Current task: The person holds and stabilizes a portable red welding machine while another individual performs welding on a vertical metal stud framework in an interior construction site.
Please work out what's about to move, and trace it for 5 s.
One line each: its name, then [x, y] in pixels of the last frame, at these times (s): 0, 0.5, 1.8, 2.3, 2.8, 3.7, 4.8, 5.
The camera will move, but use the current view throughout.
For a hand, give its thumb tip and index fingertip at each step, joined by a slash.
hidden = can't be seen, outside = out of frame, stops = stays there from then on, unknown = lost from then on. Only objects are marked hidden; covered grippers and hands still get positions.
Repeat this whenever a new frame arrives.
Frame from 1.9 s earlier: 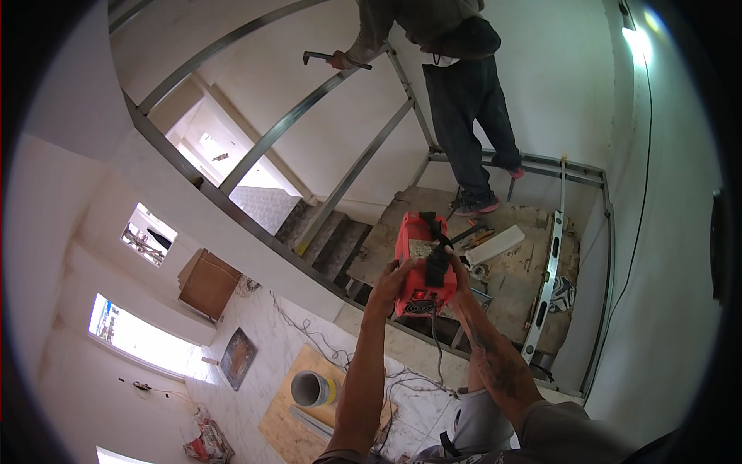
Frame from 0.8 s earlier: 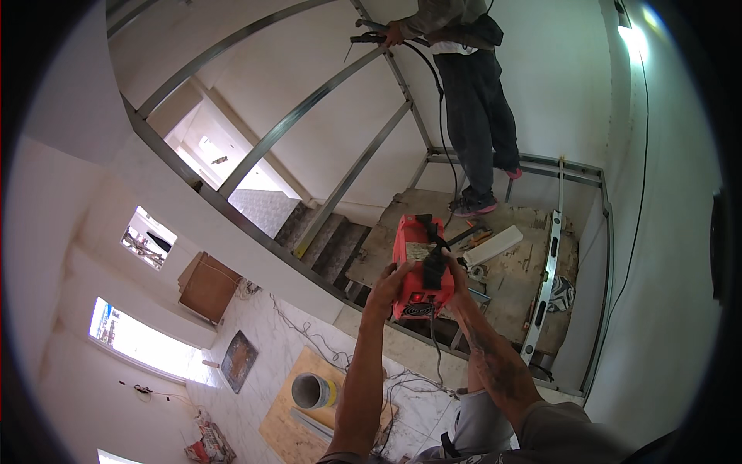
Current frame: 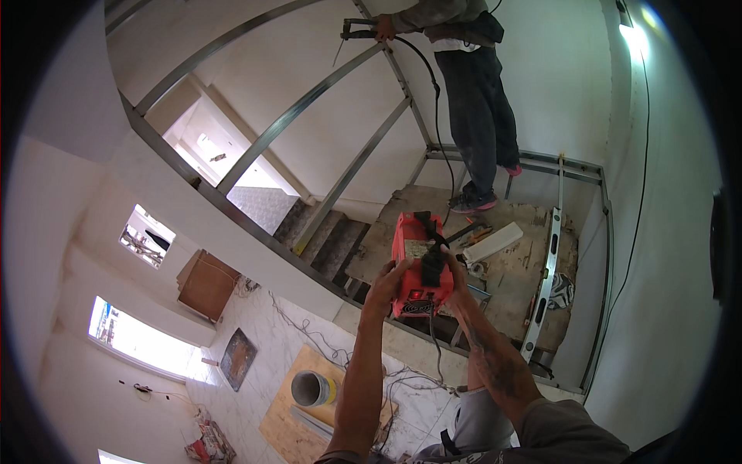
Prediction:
right hand: [445, 242]/[440, 254] [443, 245]/[432, 252] [438, 249]/[422, 253] [440, 248]/[421, 249] [440, 248]/[420, 249] stops

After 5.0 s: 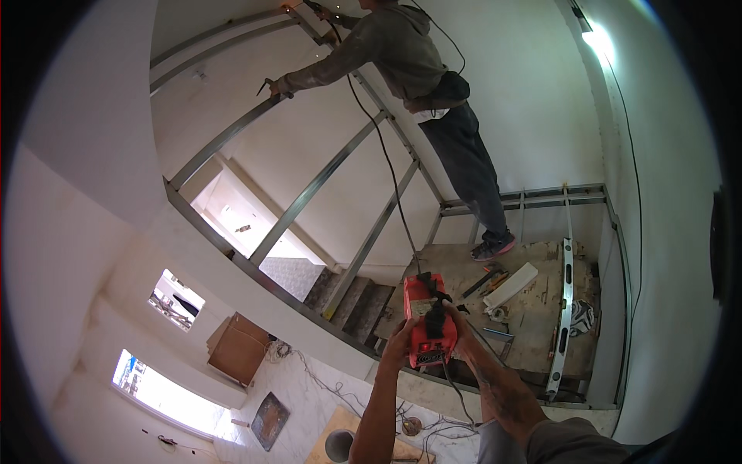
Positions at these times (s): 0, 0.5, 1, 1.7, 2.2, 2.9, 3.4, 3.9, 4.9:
red portable welding machine: [429, 320] [429, 321] [428, 321] [428, 320] [427, 321] [432, 305] [434, 294] stops
left hand: [414, 314]/[420, 314] [414, 314]/[420, 313] [413, 314]/[420, 314] [412, 314]/[419, 314] [410, 315]/[419, 315] [420, 304]/[417, 301] [424, 291]/[420, 289] [431, 288]/[419, 279] [459, 299]/[434, 289]
right hand: [449, 297]/[430, 304] [449, 298]/[431, 305] [447, 298]/[429, 304] [447, 298]/[430, 304] [447, 299]/[428, 305] [454, 289]/[441, 295] [460, 281]/[445, 285] stops

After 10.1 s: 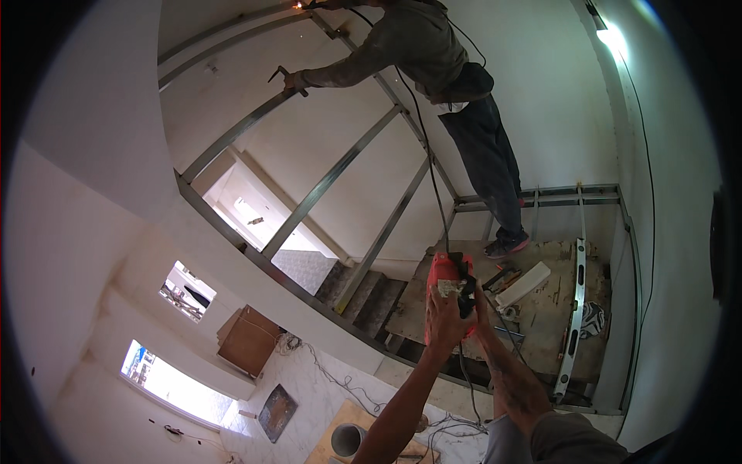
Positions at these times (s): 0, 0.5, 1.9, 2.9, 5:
red portable welding machine: [451, 297] [455, 297] [454, 298] [452, 304] [443, 326]
left hand: [475, 308]/[455, 288] [476, 309]/[456, 289] [476, 308]/[455, 288] [475, 313]/[455, 293] [474, 345]/[455, 324]

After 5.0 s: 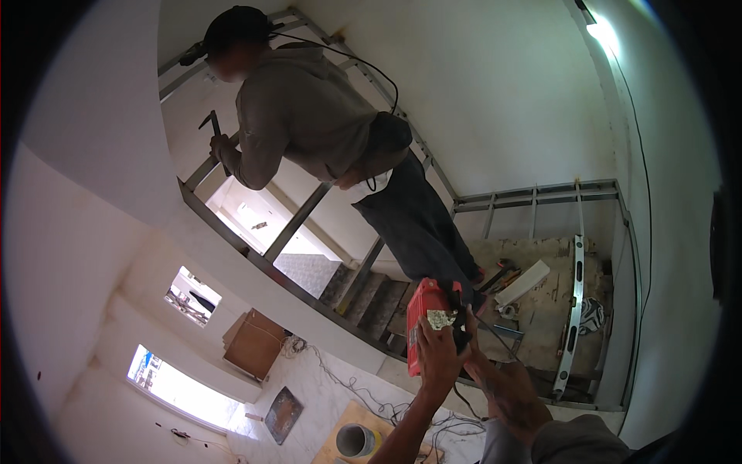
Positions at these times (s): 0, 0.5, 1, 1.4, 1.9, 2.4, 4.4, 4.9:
left hand: [467, 342]/[447, 323] [462, 350]/[439, 331] [458, 350]/[434, 330] [456, 350]/[433, 330] [456, 351]/[432, 331] stops

